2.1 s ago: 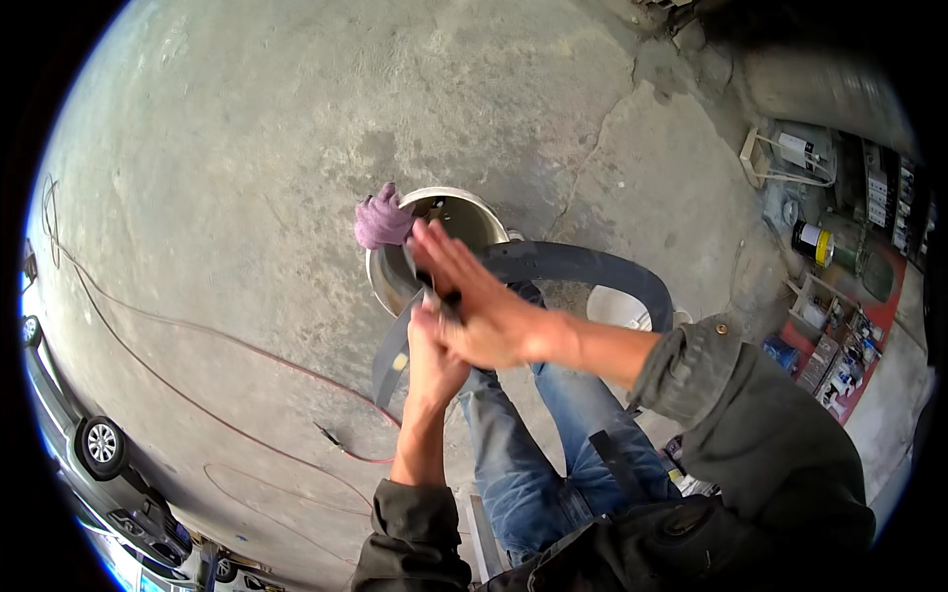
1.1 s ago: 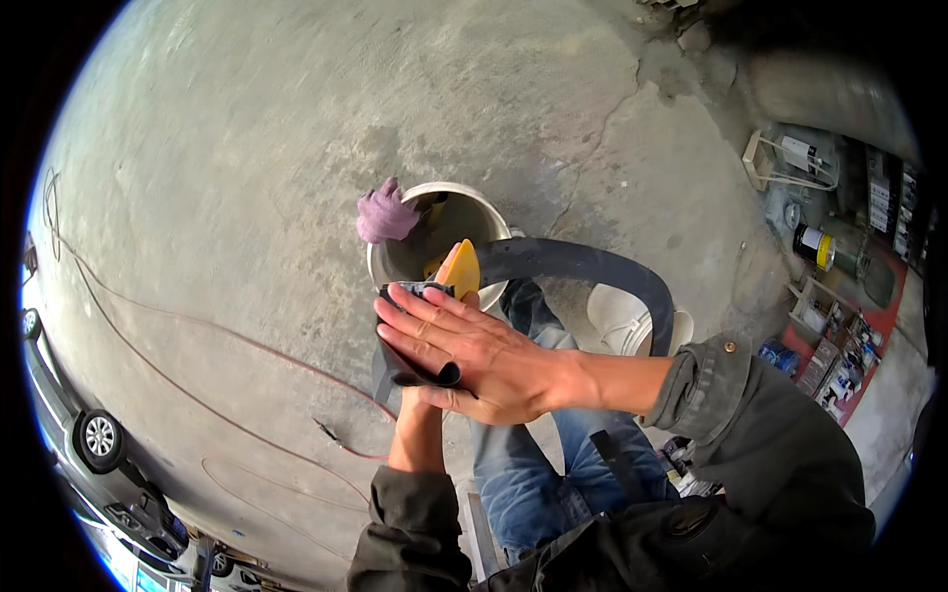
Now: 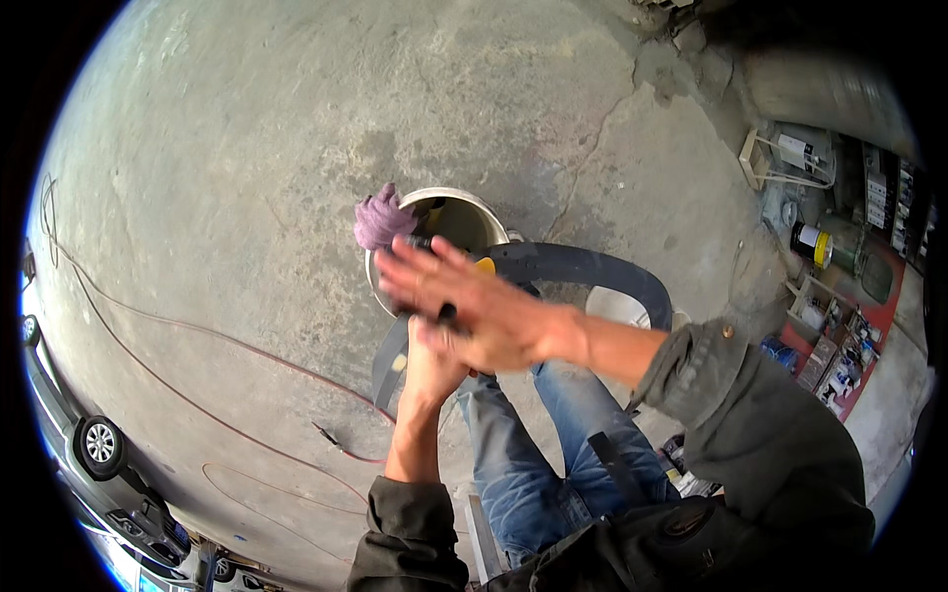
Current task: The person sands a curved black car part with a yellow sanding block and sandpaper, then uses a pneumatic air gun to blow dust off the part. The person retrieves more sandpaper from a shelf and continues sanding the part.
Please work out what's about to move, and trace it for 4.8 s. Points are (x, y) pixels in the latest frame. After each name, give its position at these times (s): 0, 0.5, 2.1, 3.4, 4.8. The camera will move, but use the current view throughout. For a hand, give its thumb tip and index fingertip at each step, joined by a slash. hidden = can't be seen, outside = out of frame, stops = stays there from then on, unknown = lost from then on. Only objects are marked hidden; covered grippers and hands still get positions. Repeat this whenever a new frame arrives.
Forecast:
yellow sanding block: (483, 268) (444, 309) hidden (446, 332) (462, 317)
dark sandpaper sheet: (432, 296) (439, 264) (417, 313) (445, 249) (463, 222)
left hand: (478, 325)/(473, 294) (464, 317)/(466, 323) (420, 327)/(412, 288) (469, 340)/(462, 304) (479, 339)/(477, 301)
right hand: (424, 334)/(389, 271) (440, 288)/(403, 238) (406, 337)/(390, 277) (433, 273)/(434, 231) (476, 228)/(449, 244)

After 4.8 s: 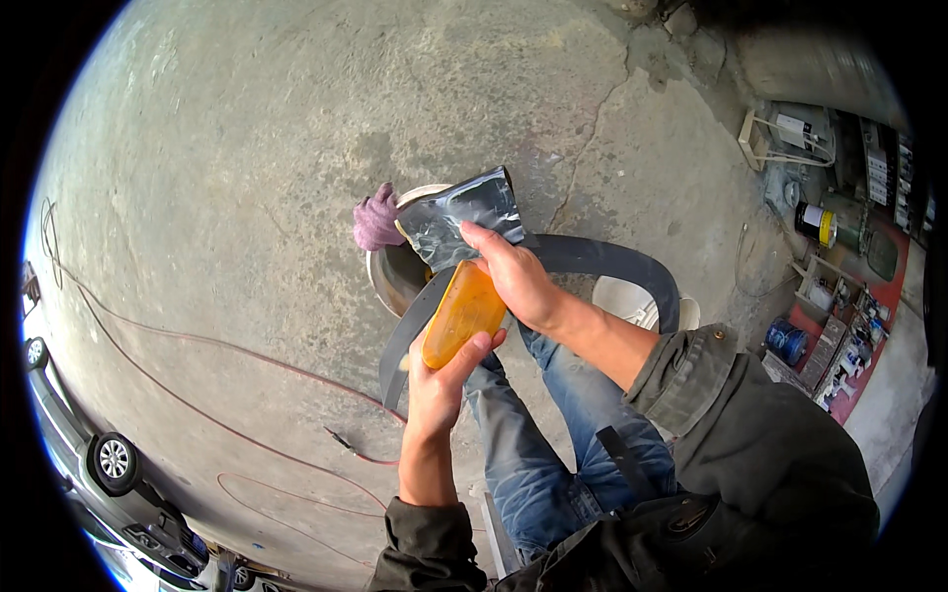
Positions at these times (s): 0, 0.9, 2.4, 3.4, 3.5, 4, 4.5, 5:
yellow sanding block: (464, 312) (416, 315) hidden (433, 348) (431, 350) (350, 331) (350, 281) (407, 272)
dark sandpaper sheet: (461, 216) (441, 256) (448, 303) (473, 221) (482, 211) (424, 226) hidden hidden
left hand: (481, 333)/(478, 295) (434, 313)/(418, 288) (476, 340)/(467, 312) (440, 383)/(455, 342) (435, 384)/(451, 345) (353, 337)/(359, 322) (363, 296)/(349, 268) (404, 269)/(404, 246)
right hand: (473, 221)/(448, 238) (433, 283)/(426, 242) (429, 333)/(427, 259) (469, 247)/(467, 236) (476, 235)/(476, 229) (434, 240)/(424, 197) (389, 228)/(387, 212) (390, 236)/(407, 220)

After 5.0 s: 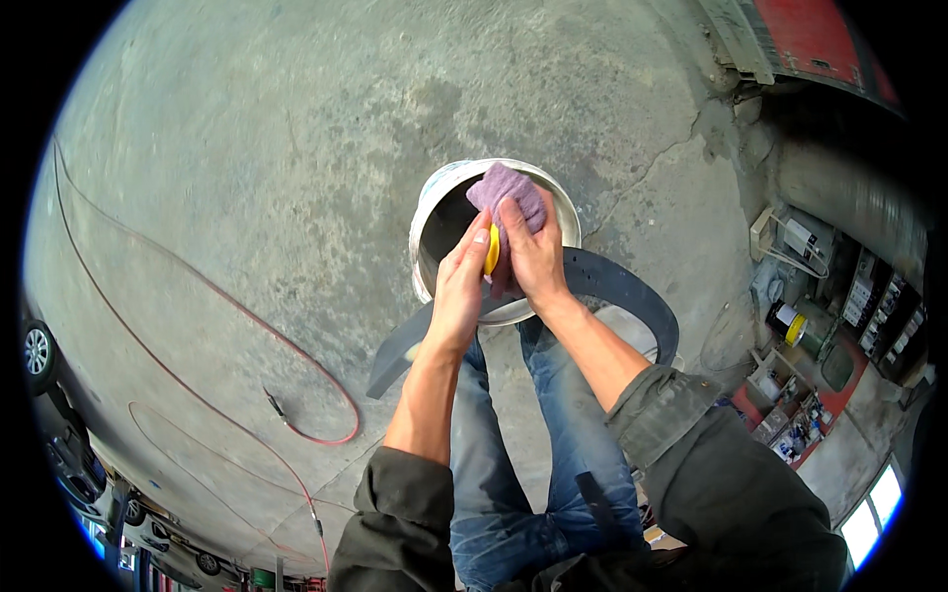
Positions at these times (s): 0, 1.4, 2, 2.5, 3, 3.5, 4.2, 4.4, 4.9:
yellow sanding block: (492, 250) (494, 428) (470, 464) (456, 467) (463, 465) (487, 454) (423, 511) (415, 527) (479, 544)
purple cloth: (507, 195) (604, 279) (391, 352) (587, 278) (404, 371) (525, 217) (460, 245) stops
left hand: (500, 246)/(492, 217) (477, 421)/(485, 416) (451, 462)/(461, 455) (438, 466)/(447, 458) (444, 463)/(453, 456) (463, 454)/(472, 443) (410, 503)/(412, 492) (397, 519)/(405, 508) (463, 537)/(474, 527)
right hand: (509, 201)/(516, 190) (598, 272)/(620, 252) (393, 383)/(372, 377) (587, 266)/(591, 240) (409, 376)/(399, 349) (575, 214)/(582, 199) (609, 424)/(613, 405) (587, 446)/(594, 434) (350, 475)/(343, 454)

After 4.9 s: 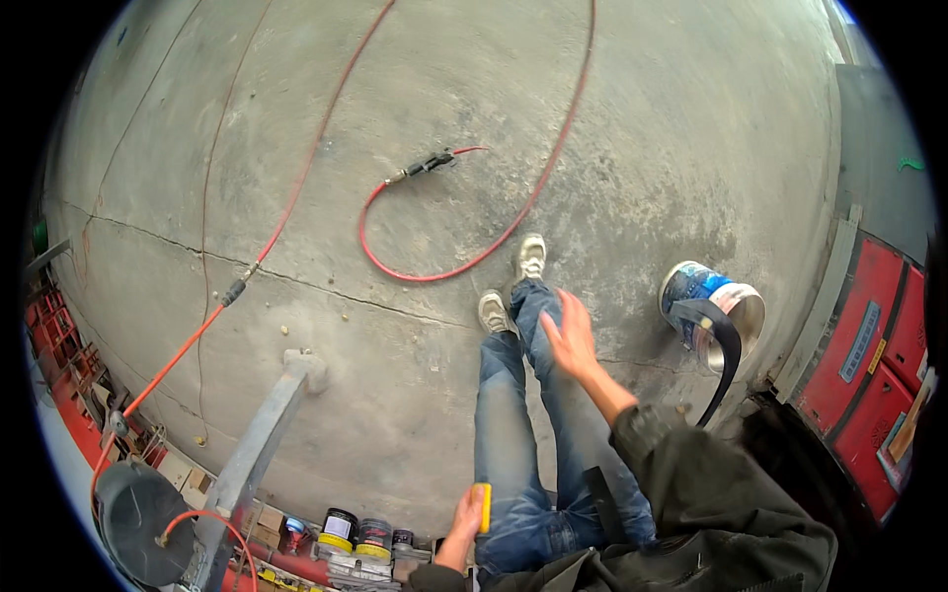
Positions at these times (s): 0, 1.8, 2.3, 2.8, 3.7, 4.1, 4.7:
yellow sanding block: (483, 508) (390, 399) (602, 461) (649, 483) (605, 451) (602, 444) (610, 381)
air blow gun with red hose: (431, 161) (490, 223) (677, 429) (712, 403) (717, 376) (718, 368) (711, 372)
left hand: (481, 488)/(481, 486) (399, 397)/(392, 381) (604, 471)/(613, 465) (656, 485)/(651, 484) (619, 441)/(607, 435) (618, 426)/(604, 418) (626, 351)/(616, 354)
right hand: (546, 320)/(561, 298) (474, 241)/(468, 228) (695, 407)/(661, 412) (710, 406)/(689, 392) (714, 364)/(695, 383) (711, 356)/(691, 378) (704, 362)/(689, 387)

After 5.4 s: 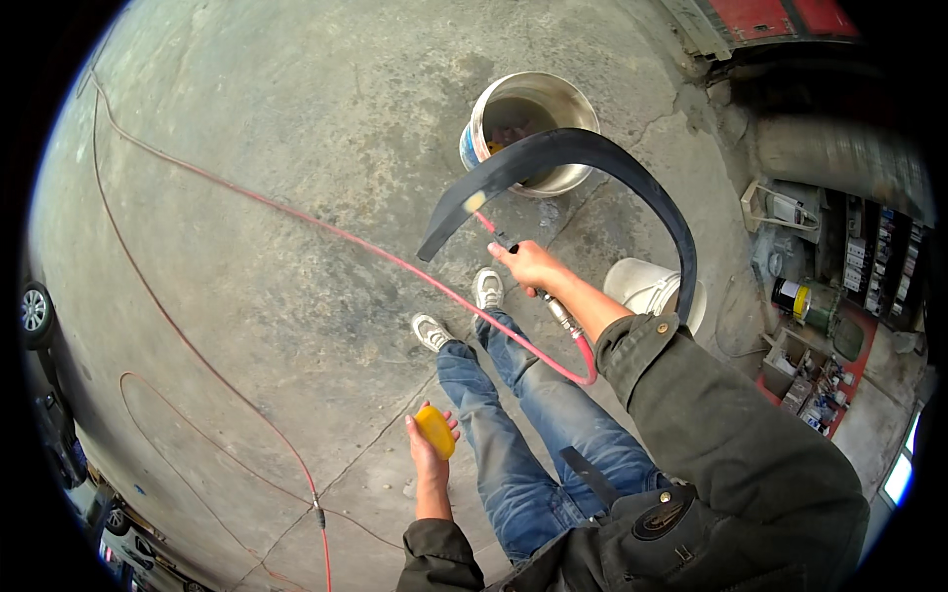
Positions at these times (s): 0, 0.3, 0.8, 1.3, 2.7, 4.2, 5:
yellow sanding block: (434, 431) (438, 430) (438, 430) (438, 428) (434, 426) (438, 430) (359, 369)
air blow gun with red hose: (508, 246) (489, 267) (483, 250) (517, 219) (500, 236) (492, 248) (460, 411)
left hand: (405, 418)/(428, 403) (408, 416)/(432, 401) (409, 416)/(433, 401) (410, 414)/(434, 401) (406, 411)/(430, 397) (410, 417)/(433, 401) (324, 372)/(342, 343)
right hand: (490, 247)/(518, 278) (471, 270)/(500, 296) (468, 254)/(498, 284) (497, 216)/(524, 246) (484, 236)/(509, 267) (474, 250)/(503, 278) (456, 434)/(469, 408)

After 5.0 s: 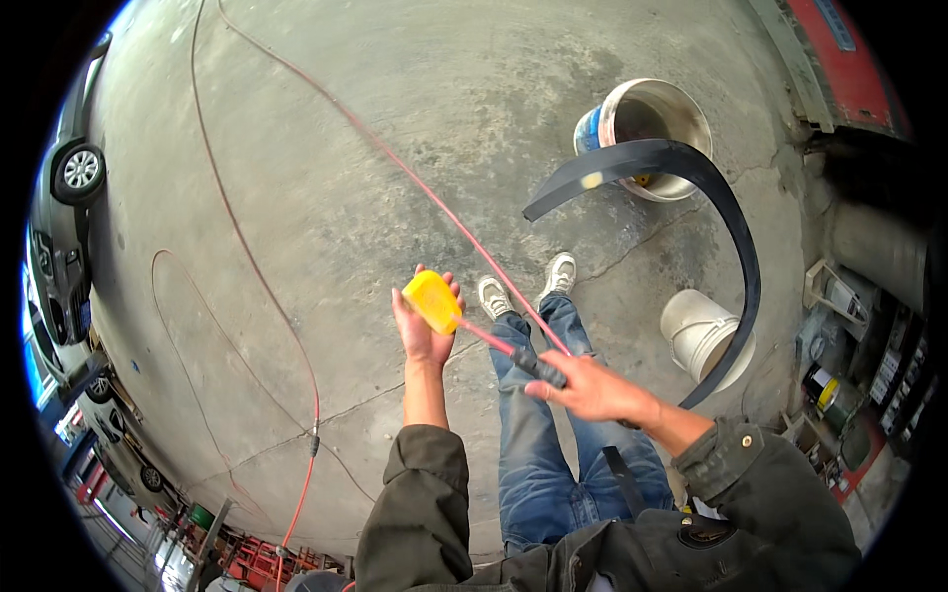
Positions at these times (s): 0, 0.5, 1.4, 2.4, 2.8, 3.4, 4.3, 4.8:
yellow sanding block: (432, 300) (414, 314) (417, 346) (416, 340) (387, 356) (342, 369) (506, 484) (341, 427)
air blow gun with red hose: (536, 366) (514, 390) (510, 410) (528, 413) (532, 415) (548, 423) (582, 333) (345, 119)
left hand: (395, 293)/(423, 269) (379, 308)/(396, 280) (385, 320)/(407, 314) (402, 322)/(406, 321) (368, 333)/(386, 335) (336, 365)/(342, 350) (513, 481)/(516, 464) (343, 419)/(343, 407)
right hand: (529, 385)/(541, 366) (503, 415)/(520, 396) (499, 434)/(518, 411) (518, 439)/(531, 417) (527, 441)/(534, 426) (549, 447)/(544, 440) (665, 352)/(509, 263) (379, 227)/(414, 177)

